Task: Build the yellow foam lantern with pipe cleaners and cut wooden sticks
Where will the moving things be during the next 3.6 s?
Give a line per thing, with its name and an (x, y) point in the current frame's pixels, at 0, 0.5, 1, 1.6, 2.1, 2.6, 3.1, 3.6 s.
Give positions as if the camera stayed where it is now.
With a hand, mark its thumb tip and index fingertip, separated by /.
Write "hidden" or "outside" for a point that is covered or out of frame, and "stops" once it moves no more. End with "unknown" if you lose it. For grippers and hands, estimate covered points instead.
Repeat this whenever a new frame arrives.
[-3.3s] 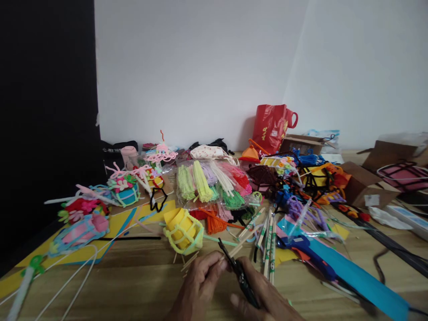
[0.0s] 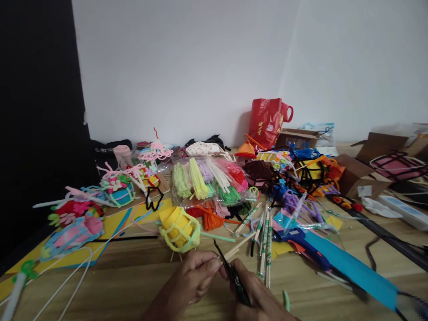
black-handled cutting shears: (235, 276) (247, 258) (252, 247) (252, 249) (251, 248) (252, 247) (253, 246) (258, 242)
bunch of wooden sticks: (229, 256) (204, 250) (198, 262) (201, 262) (203, 260) hidden hidden hidden
left hand: (222, 261)/(225, 279) (212, 246)/(211, 263) (196, 257)/(199, 263) (196, 277)/(201, 266) (187, 274)/(201, 251) (193, 274)/(217, 257) (190, 270)/(209, 257) (197, 269)/(209, 274)
right hand: (242, 316)/(225, 283) (243, 274)/(236, 262) (248, 257)/(241, 250) (251, 261)/(245, 257) (252, 264)/(244, 257) (250, 259)/(243, 253) (253, 258)/(247, 254) (254, 250)/(253, 251)

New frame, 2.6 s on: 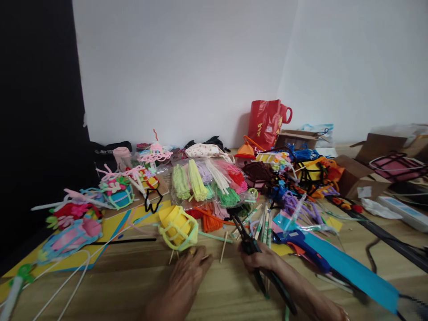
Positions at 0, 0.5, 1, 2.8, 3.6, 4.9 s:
black-handled cutting shears: (251, 249) (252, 248) (256, 244) (256, 242) (255, 246) (258, 270)
pair of wooden sticks: hidden hidden hidden hidden (200, 247) (231, 260)
left hand: (191, 277)/(216, 259) (189, 273)/(208, 260) (196, 271)/(208, 276) (174, 266)/(182, 268) (205, 255)/(199, 257) (233, 280)/(230, 276)
right hand: (248, 261)/(242, 256) (252, 260)/(245, 256) (253, 252)/(251, 254) (254, 248)/(258, 256) (250, 259)/(243, 251) (260, 298)/(240, 262)

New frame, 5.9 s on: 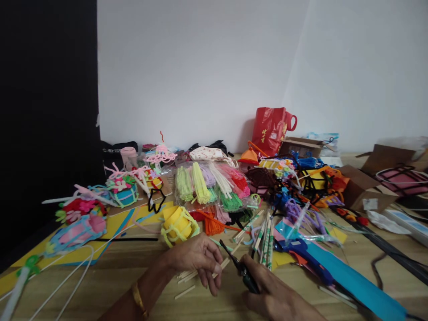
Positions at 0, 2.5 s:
black-handled cutting shears: (247, 277) (255, 254)
pair of wooden sticks: (226, 261) (237, 233)
left hand: (227, 275)/(221, 273) (241, 239)/(240, 247)
right hand: (251, 300)/(238, 271) (254, 270)/(249, 242)

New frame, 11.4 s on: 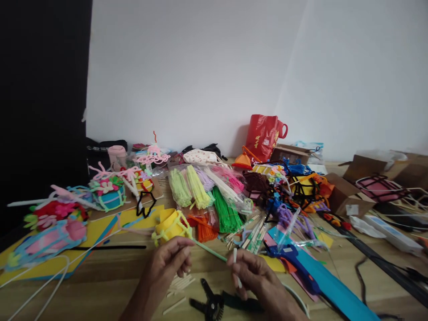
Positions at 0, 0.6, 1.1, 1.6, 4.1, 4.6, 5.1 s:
left hand: (195, 249)/(194, 249) (201, 257)/(200, 262) (203, 264)/(202, 269) (207, 272)/(206, 279) unknown
right hand: (232, 264)/(227, 270) (227, 280)/(221, 275) (268, 254)/(268, 265) (275, 266)/(257, 255) (273, 251)/(253, 246) (258, 250)/(248, 242) (248, 243)/(240, 229)

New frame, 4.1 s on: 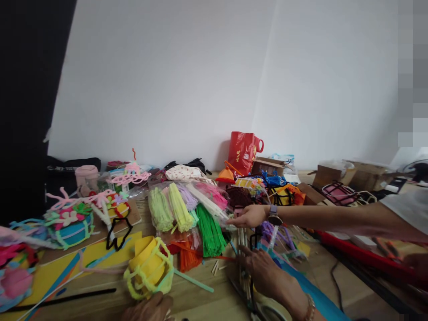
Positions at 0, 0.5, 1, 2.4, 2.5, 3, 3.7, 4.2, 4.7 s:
bundle of green pipe cleaners: (211, 233) (211, 233) (211, 233) (211, 233) (211, 233) (213, 218) (211, 218) (209, 217) (207, 218)
right hand: (259, 270)/(240, 267) (244, 271)/(235, 264) (234, 265)/(225, 251) (220, 246)/(215, 230) (220, 245)/(215, 229) (225, 246)/(219, 224) (225, 247)/(221, 228) (223, 248)/(216, 237) (222, 240)/(222, 234)

